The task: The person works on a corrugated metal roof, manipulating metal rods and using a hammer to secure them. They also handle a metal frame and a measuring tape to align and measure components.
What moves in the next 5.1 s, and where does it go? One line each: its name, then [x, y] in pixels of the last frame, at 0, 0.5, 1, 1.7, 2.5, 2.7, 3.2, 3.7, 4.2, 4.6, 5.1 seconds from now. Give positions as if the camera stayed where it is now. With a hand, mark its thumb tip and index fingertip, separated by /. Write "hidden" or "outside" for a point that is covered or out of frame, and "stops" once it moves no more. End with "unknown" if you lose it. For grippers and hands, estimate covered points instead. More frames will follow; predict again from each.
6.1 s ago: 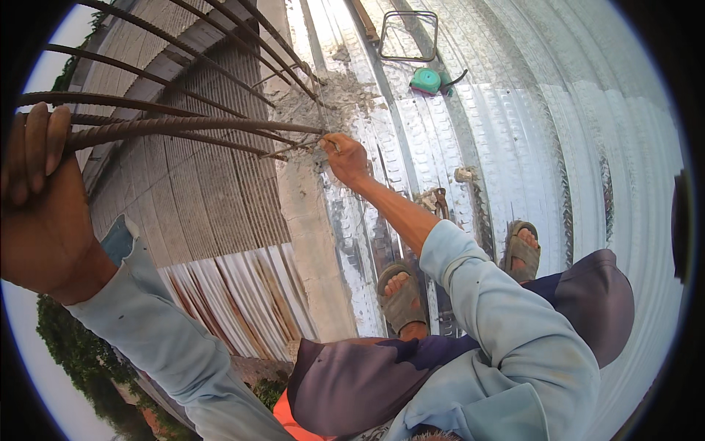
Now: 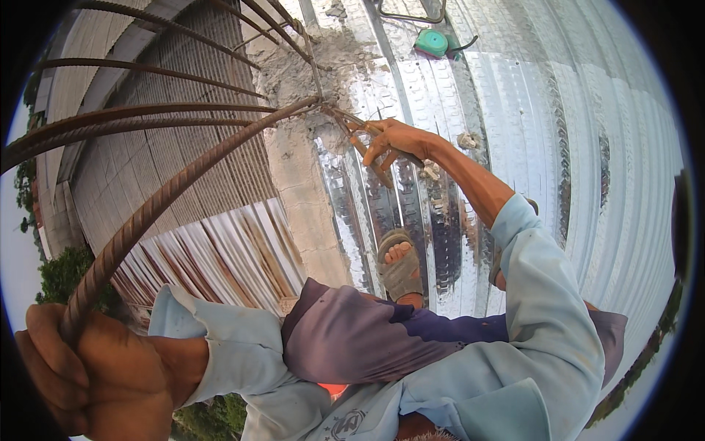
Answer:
metal pincer pliers: [361, 135] [367, 123] [331, 159] [358, 144] [364, 138] [365, 136] [370, 131] [368, 128] [332, 159] [371, 109] [365, 137]
ribbed steel rebar rod: hidden hidden [172, 191] [215, 165] [201, 179] [198, 182] [194, 188] [191, 186] [201, 174] [191, 184] [180, 198]
thin tie wire: [328, 114] [337, 130] [322, 115] [333, 134] [388, 110] [380, 106] [377, 98] [371, 107] [320, 126] [329, 113] [331, 135]
right hand: [373, 156]/[360, 133] [369, 141]/[360, 127] [309, 167]/[318, 171] [356, 167]/[357, 139] [366, 152]/[369, 159] [372, 150]/[366, 149] [370, 137]/[372, 146] [368, 138]/[369, 147] [319, 181]/[327, 183] [394, 126]/[394, 106] [363, 152]/[376, 164]

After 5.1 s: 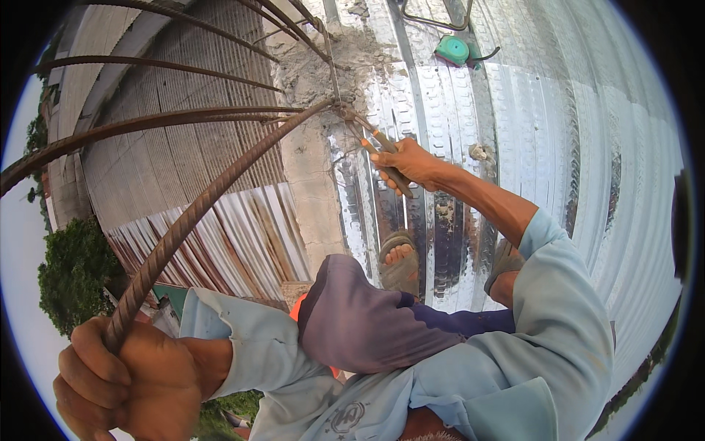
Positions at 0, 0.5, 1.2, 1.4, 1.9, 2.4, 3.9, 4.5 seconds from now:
metal pincer pliers: [377, 143] [355, 159] [398, 129] [395, 127] [393, 101] [391, 126] [393, 137] [420, 159]
ribbed steel rebar rod: [198, 209] [213, 188] [183, 191] [186, 193] [182, 199] [182, 200] [150, 134] [129, 95]
thin tie wire: [344, 138] [317, 167] [411, 102] [410, 101] [395, 82] [348, 110] [336, 104] hidden
right hand: [373, 158]/[385, 170] [347, 185]/[360, 171] [401, 121]/[405, 147] [404, 150]/[408, 146] [421, 103]/[420, 90] [402, 150]/[414, 153] [407, 150]/[405, 150] [446, 164]/[438, 163]

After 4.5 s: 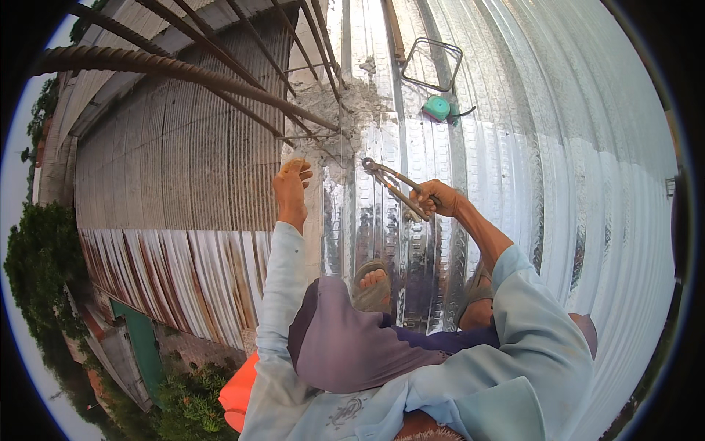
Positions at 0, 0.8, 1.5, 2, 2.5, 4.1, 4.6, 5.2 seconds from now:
metal pincer pliers: [399, 185] [418, 192] stops
ribbed steel rebar rod: [182, 71] [218, 10] [321, 13] [376, 19] outside [385, 32] [277, 64] outside
left hand: [295, 160]/[301, 160] [325, 119]/[342, 119] [326, 108]/[335, 115] [339, 111]/[344, 120] [354, 109]/[361, 121] [340, 111]/[350, 122] [324, 118]/[336, 122] [299, 199]/[298, 204]

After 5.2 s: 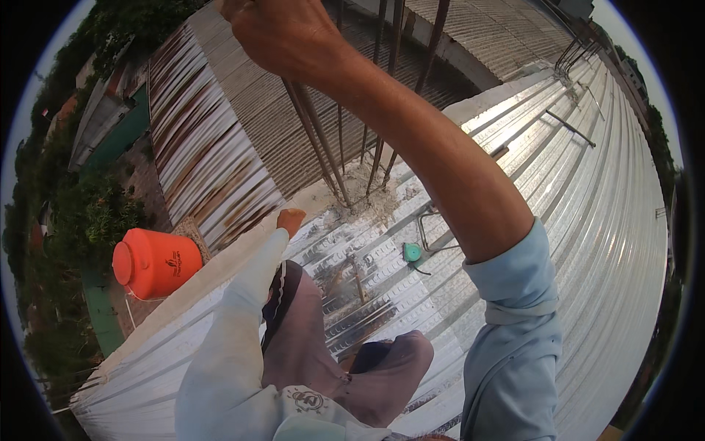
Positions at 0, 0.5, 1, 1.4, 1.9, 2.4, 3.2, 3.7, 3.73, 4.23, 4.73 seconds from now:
long rusty bending bar: [493, 155] [493, 155] [493, 155] [493, 155] [493, 155] [493, 155] [493, 155] [498, 171] [500, 172] [579, 142] [655, 197]
left hand: [307, 213]/[305, 214] [221, 335]/[227, 333] outside/[199, 6] unknown
right hand: outside outside [579, 105]/[566, 96] [590, 355]/[588, 354] [627, 213]/[623, 212] [618, 231]/[616, 232] [505, 170]/[500, 165] [510, 170]/[504, 166] [513, 171]/[507, 167] [596, 152]/[591, 143] [648, 212]/[637, 195]

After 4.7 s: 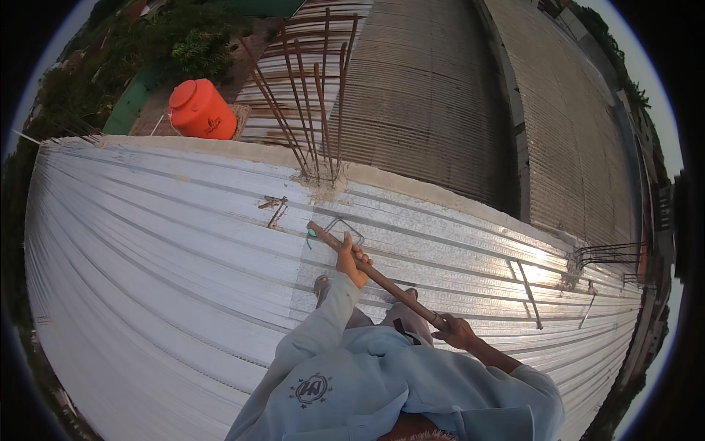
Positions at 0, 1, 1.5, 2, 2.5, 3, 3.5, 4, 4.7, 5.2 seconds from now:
long rusty bending bar: [380, 278] [282, 207] [273, 223] [231, 266] [244, 235] [254, 204] [238, 207] [239, 213] [264, 176] [276, 168]
ribbed steel rebar rod: [278, 114] [278, 114] [281, 106] [283, 109] [281, 105] [279, 106] [272, 104] [275, 102] stops
left hand: [342, 233]/[353, 248] [226, 157]/[228, 162] [260, 78]/[268, 70] [281, 71]/[280, 79] [271, 75]/[259, 80] [266, 79]/[256, 87] [259, 76]/[247, 82] [261, 75]/[251, 80] [253, 77]/[253, 85] [245, 69]/[247, 80]
right hand: [433, 334]/[442, 319] [321, 252]/[333, 245] [268, 270]/[276, 274] [197, 283]/[199, 292] [211, 244]/[212, 252] [224, 209]/[224, 217] [206, 203]/[203, 211] [208, 209]/[208, 216] [233, 162]/[233, 172] [247, 149]/[245, 152]

